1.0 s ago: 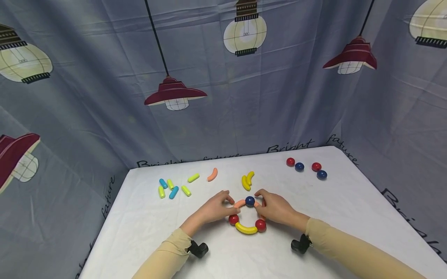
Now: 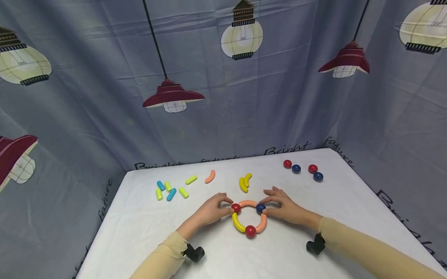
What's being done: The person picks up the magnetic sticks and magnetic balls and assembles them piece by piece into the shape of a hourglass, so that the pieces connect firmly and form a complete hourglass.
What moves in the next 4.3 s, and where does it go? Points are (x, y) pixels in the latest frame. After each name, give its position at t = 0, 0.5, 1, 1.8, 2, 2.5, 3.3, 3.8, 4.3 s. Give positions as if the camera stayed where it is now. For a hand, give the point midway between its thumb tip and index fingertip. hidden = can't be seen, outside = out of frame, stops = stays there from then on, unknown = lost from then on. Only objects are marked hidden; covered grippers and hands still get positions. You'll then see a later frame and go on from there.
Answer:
short lime magnetic stick: (159, 194) (159, 194) (159, 194) (150, 195) (154, 191) (206, 190) (235, 200) stops
left hand: (237, 207) (192, 190) (160, 191) (150, 199) (155, 195) (210, 193) (240, 202) (239, 204) (239, 212)

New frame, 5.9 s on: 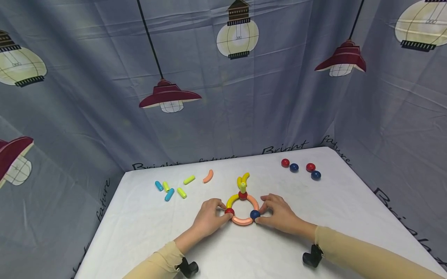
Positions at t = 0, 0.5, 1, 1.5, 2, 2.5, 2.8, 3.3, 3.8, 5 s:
dark blue magnetic ball: (255, 215) (252, 225) (248, 230) stops
red magnetic ball: (242, 195) (254, 201) (262, 209) stops
red magnetic ball: (229, 212) (231, 208) (237, 206) stops
yellow curved magnetic stick: (232, 201) (241, 199) (249, 202) stops
pink curved magnetic stick: (254, 201) (260, 213) (262, 223) stops
short lime magnetic stick: (243, 188) (255, 194) (262, 203) stops
short blue magnetic stick: (169, 195) (169, 195) (169, 195) (169, 195) (169, 194) (170, 193) (170, 193) (170, 190) (207, 191) (235, 199)
left hand: (233, 213) (236, 209) (241, 205) (241, 205) (200, 188) (171, 194) (171, 196) (173, 192) (212, 194) (240, 200)
right hand: (263, 219) (266, 200) (267, 209) unknown

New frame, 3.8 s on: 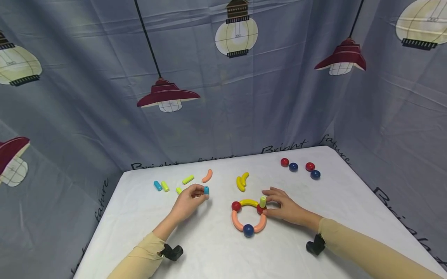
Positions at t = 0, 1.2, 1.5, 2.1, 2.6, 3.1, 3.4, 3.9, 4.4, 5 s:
dark blue magnetic ball: (248, 230) (248, 230) (248, 230) (246, 229) (238, 224) (231, 214) (233, 211) (239, 211) stops
red magnetic ball: (261, 209) (261, 209) (261, 209) (260, 209) (260, 213) (256, 227) (256, 229) (259, 230) stops
red magnetic ball: (236, 206) (236, 206) (236, 206) (235, 207) (238, 200) (251, 201) (256, 203) (262, 205) stops
yellow curved magnetic stick: (249, 202) (249, 202) (249, 202) (248, 202) (251, 201) (259, 209) (263, 216) (268, 218) stops
pink curved magnetic stick: (262, 224) (262, 224) (262, 224) (260, 223) (252, 226) (240, 227) (240, 226) (244, 225) stops
pink curved magnetic stick: (236, 222) (236, 222) (236, 222) (234, 221) (231, 210) (238, 203) (243, 202) (248, 202) stops
short lime magnetic stick: (263, 202) (263, 202) (263, 202) (261, 202) (261, 207) (256, 220) (256, 222) (260, 223) stops
short blue magnetic stick: (206, 191) (235, 199) (236, 198) (234, 198) (238, 192) (253, 194) (257, 195) (264, 197) stops
left hand: (211, 193) (239, 200) (241, 201) (243, 218) (237, 216) (235, 215) (237, 213) (242, 212) (216, 196) (186, 188)
right hand: (267, 210) (267, 210) (267, 210) (266, 210) (264, 213) (264, 222) (270, 212) (267, 202) stops

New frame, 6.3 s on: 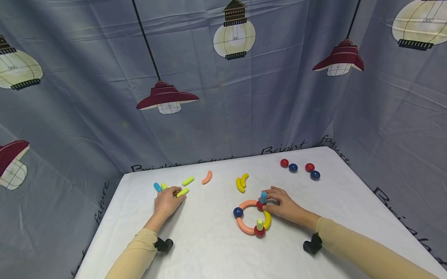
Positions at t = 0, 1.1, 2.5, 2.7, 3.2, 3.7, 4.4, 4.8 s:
short lime magnetic stick: (182, 192) (215, 195) (237, 205) stops
left hand: (186, 193) (220, 197) (243, 206) (244, 208) (243, 212) stops

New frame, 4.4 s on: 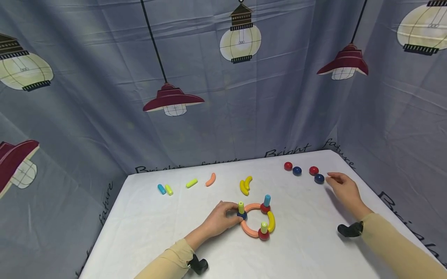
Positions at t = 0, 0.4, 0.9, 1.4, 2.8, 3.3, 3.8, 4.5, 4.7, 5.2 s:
dark blue magnetic ball: (319, 179) (318, 179) (319, 178) (319, 181) (276, 176) (247, 194) (242, 200) stops
left hand: (247, 214) (247, 214) (247, 215) (247, 214) (247, 214) (248, 213) (248, 214) (248, 214) (247, 213) (247, 201)
right hand: (334, 176) (330, 176) (328, 179) (328, 181) (279, 177) (250, 196) (245, 202) (259, 193) (267, 194) (268, 202)

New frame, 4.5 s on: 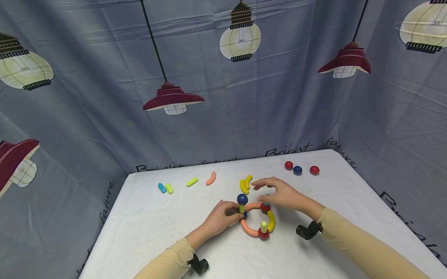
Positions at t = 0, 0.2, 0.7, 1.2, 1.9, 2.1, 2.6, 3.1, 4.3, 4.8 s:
dark blue magnetic ball: (242, 215) (242, 215) (242, 215) (242, 215) (242, 215) (242, 215) (242, 215) (238, 215) (238, 229) (238, 228)
red magnetic ball: (263, 233) (263, 233) (263, 233) (263, 233) (263, 233) (263, 233) (263, 233) (264, 228) (262, 220) (262, 221)
yellow curved magnetic stick: (272, 221) (272, 221) (272, 221) (272, 221) (272, 221) (272, 221) (272, 221) (268, 214) (253, 206) (253, 205)
pink curved magnetic stick: (253, 205) (253, 205) (253, 205) (253, 205) hidden hidden hidden hidden (234, 220) hidden
short lime magnetic stick: (264, 226) (264, 226) (264, 226) (264, 226) (264, 226) (264, 226) (264, 226) (265, 221) (263, 213) (255, 211)
short blue magnetic stick: (267, 200) (267, 200) (266, 199) (260, 202) (260, 202) (260, 202) (261, 204) (255, 201) hidden hidden
short lime magnetic stick: (242, 208) (242, 208) (242, 209) (245, 208) (247, 207) (248, 207) (247, 208) (243, 208) (239, 217) (240, 218)
dark blue magnetic ball: (242, 199) (242, 199) (242, 199) (247, 199) (252, 199) (253, 199) (253, 199) (248, 198) (241, 203) (243, 204)
left hand: (248, 213) (247, 212) (247, 201) (252, 200) (257, 201) (257, 201) (253, 212) (246, 216) (246, 207) (249, 208)
right hand: (259, 193) (267, 193) (268, 201) (262, 204) (261, 205) (261, 205) (264, 206) (263, 203) (265, 215) (259, 214)

